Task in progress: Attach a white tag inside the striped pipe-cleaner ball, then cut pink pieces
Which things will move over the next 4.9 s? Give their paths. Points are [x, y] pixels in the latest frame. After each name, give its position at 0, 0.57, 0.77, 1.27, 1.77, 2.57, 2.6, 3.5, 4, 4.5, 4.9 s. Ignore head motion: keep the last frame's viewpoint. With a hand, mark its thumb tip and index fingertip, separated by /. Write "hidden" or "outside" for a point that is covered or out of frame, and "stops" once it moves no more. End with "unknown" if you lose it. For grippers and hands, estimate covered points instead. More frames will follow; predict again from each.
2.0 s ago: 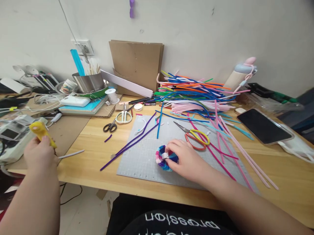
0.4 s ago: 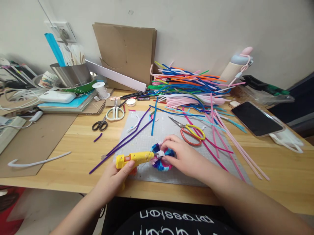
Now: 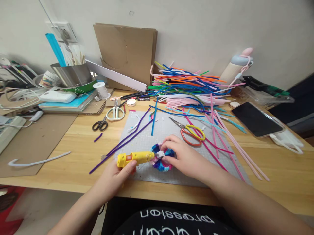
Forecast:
yellow hot glue gun: [133, 159] [133, 158] [133, 158] [133, 159] [133, 153] [134, 157] [134, 157] [131, 151] [84, 144] [38, 138] [36, 141]
left hand: [135, 163]/[134, 172] [135, 164]/[132, 173] [135, 164]/[132, 173] [135, 164]/[133, 173] [134, 156]/[136, 163] [137, 160]/[136, 166] [136, 160]/[136, 166] [133, 155]/[134, 164] unknown

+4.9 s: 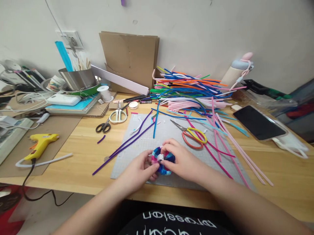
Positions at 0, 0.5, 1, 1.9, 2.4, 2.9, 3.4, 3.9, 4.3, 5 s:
striped pipe-cleaner ball: [162, 161] [170, 148] [169, 147] [166, 142] [165, 143] [165, 143] [164, 143] [165, 140] [163, 145] [164, 144]
small white light tag: [160, 157] [167, 142] [164, 141] [158, 138] [157, 140] [158, 139] [157, 138] [160, 135] [157, 139] hidden
left hand: [161, 163]/[158, 153] [164, 145]/[165, 139] [164, 143]/[165, 139] [162, 138]/[160, 136] [162, 138]/[160, 135] [163, 138]/[161, 142] [161, 139]/[160, 141] [140, 122]/[142, 122] [161, 138]/[160, 139] [162, 140]/[160, 132]
right hand: [165, 161]/[162, 157] [168, 146]/[170, 145] [167, 142]/[171, 136] [169, 140]/[168, 129] [168, 142]/[168, 131] [167, 144]/[168, 130] [166, 144]/[167, 131] [168, 140]/[167, 131] [164, 148]/[165, 132] [165, 148]/[166, 131]

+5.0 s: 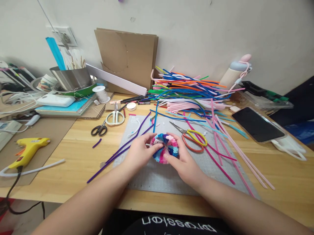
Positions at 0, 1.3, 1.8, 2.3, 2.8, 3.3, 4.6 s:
striped pipe-cleaner ball: [164, 148] [165, 150] [166, 138] [157, 138] [157, 145] [156, 146] [159, 149]
small white light tag: hidden hidden hidden [160, 134] [162, 142] [160, 144] [162, 147]
left hand: [163, 145]/[160, 135] [164, 144]/[162, 134] [168, 149]/[162, 126] [150, 128]/[163, 129] [153, 131]/[166, 135] [151, 129]/[164, 137] [157, 133]/[167, 148]
right hand: [166, 153]/[167, 135] [165, 153]/[166, 135] [173, 138]/[166, 132] [164, 145]/[163, 152] [173, 143]/[170, 147] [168, 147]/[165, 139] [166, 150]/[163, 147]

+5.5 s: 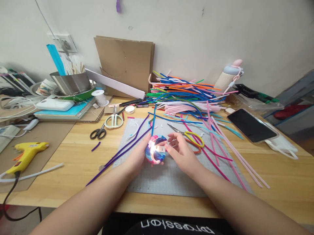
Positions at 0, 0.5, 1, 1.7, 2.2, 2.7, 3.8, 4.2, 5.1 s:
striped pipe-cleaner ball: [156, 150] [159, 145] [161, 147] [160, 154] [162, 151] [163, 144] [162, 146] stops
left hand: [152, 133]/[165, 146] [163, 148]/[159, 139] [164, 154]/[160, 141] [159, 152]/[162, 142] [160, 144]/[162, 141] [157, 140]/[165, 139] [159, 143]/[164, 144] [162, 147]/[166, 147] [165, 151]/[168, 149]
right hand: [165, 146]/[165, 139] [162, 146]/[163, 147] [163, 145]/[162, 148] [161, 162]/[163, 143] [159, 166]/[163, 138] [159, 156]/[168, 129] [157, 161]/[162, 132] [156, 163]/[161, 133] [157, 160]/[161, 134]

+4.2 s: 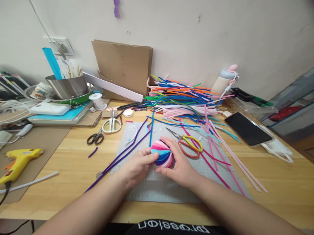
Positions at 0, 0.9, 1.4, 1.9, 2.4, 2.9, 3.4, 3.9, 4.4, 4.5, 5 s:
striped pipe-cleaner ball: [162, 154] [162, 154] [167, 149] [163, 157] [161, 162] [161, 163] [161, 163] [161, 163] [163, 169] [164, 173] [161, 163]
left hand: [161, 154]/[166, 154] [164, 158]/[167, 155] [160, 155]/[159, 150] [167, 170]/[170, 155] [163, 164]/[166, 160] [165, 164]/[166, 161] [164, 163]/[166, 160] [165, 163]/[166, 161] [164, 165]/[165, 149] [164, 164]/[166, 157] [157, 156]/[158, 151]
right hand: [156, 170]/[160, 139] [156, 167]/[160, 140] [178, 138]/[158, 142] [169, 145]/[155, 149] [164, 148]/[152, 151] [164, 149]/[152, 151] [164, 149]/[152, 152] [164, 148]/[152, 152] [166, 145]/[154, 154] [167, 145]/[155, 155] [163, 154]/[159, 149]

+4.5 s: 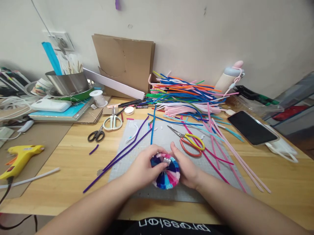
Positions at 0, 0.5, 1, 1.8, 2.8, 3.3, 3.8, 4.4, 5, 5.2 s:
striped pipe-cleaner ball: [165, 171] [162, 161] [164, 162] [162, 158] [165, 164] [167, 160] [151, 159] stops
small white light tag: hidden hidden hidden hidden hidden [167, 154] [157, 162] hidden hidden hidden
left hand: [166, 163]/[168, 155] [159, 154]/[159, 149] [163, 154]/[161, 155] [158, 150]/[159, 151] [161, 155]/[161, 152] [167, 184]/[164, 149] [156, 171]/[156, 144] [154, 141]/[159, 144] [159, 146]/[161, 145] [157, 143]/[161, 144]
right hand: [168, 143]/[156, 153] [165, 152]/[161, 147] [174, 145]/[163, 146] [165, 157]/[161, 147] [163, 157]/[161, 150] [165, 153]/[171, 153] [170, 161]/[159, 161] [166, 176]/[155, 172] [168, 178]/[157, 173] [168, 178]/[154, 168]

